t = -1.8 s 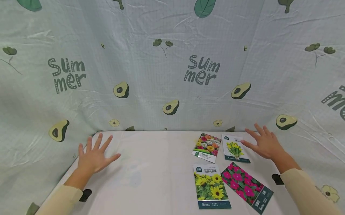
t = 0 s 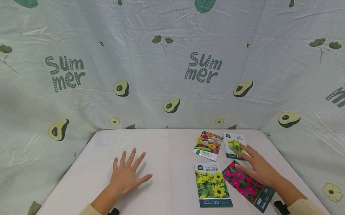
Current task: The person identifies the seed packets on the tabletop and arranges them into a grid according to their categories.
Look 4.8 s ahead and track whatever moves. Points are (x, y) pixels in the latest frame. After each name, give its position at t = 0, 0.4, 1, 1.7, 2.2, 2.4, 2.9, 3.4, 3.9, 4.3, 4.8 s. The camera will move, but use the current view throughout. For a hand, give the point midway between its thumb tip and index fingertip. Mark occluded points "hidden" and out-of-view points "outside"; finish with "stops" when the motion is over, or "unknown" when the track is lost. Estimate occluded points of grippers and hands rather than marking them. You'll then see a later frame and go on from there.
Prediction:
left hand: (146, 164) (156, 167) (177, 171) (197, 179) (210, 182) (215, 184) (221, 185) stops
right hand: (232, 159) (228, 166) (228, 171) (229, 177) (227, 179) (227, 181) stops

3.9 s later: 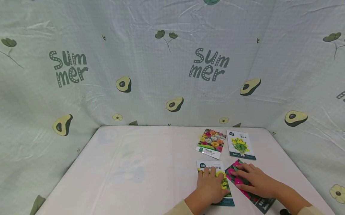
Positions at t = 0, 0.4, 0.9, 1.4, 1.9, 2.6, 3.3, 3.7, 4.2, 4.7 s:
yellow sunflower seed packet: (215, 183) (214, 183) (213, 183) (212, 183) (210, 184) (207, 184) (202, 185) (198, 184) (192, 183) (188, 183)
left hand: (225, 185) (224, 185) (224, 185) (223, 186) (221, 186) (218, 186) (213, 186) (209, 185) (203, 185) (199, 184)

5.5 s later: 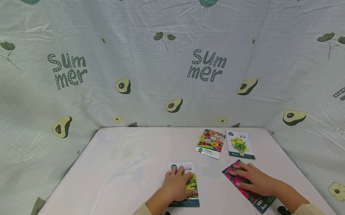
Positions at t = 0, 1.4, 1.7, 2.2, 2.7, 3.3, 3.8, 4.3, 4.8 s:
yellow sunflower seed packet: (183, 183) (173, 185) (171, 185) (169, 185) (166, 186) (163, 186) stops
left hand: (194, 184) (183, 185) (182, 186) (180, 185) (177, 186) (175, 186) stops

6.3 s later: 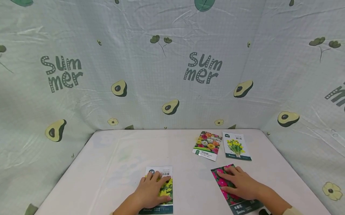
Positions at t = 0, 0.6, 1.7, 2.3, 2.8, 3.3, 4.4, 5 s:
pink periwinkle seed packet: (236, 189) (231, 190) (223, 189) (219, 189) (217, 188) (215, 188) (209, 187) (206, 188)
right hand: (217, 182) (213, 183) (206, 182) (203, 182) (201, 181) (200, 181) (193, 180) (191, 180)

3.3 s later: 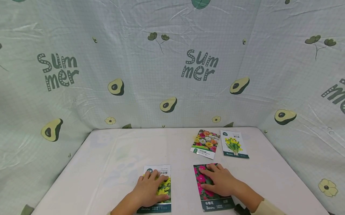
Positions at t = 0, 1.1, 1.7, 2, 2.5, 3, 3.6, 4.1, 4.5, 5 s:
pink periwinkle seed packet: (213, 186) (207, 186) (204, 186) (203, 186) (201, 186) stops
right hand: (198, 179) (191, 178) (189, 178) (188, 179) (186, 179) stops

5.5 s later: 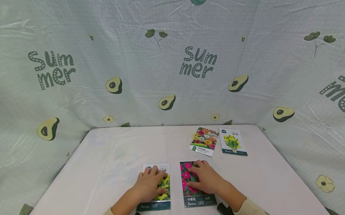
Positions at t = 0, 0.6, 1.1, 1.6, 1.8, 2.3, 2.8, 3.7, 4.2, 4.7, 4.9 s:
right hand: (185, 178) (187, 178) (187, 178) (193, 170) (195, 162) (198, 146) (199, 137) stops

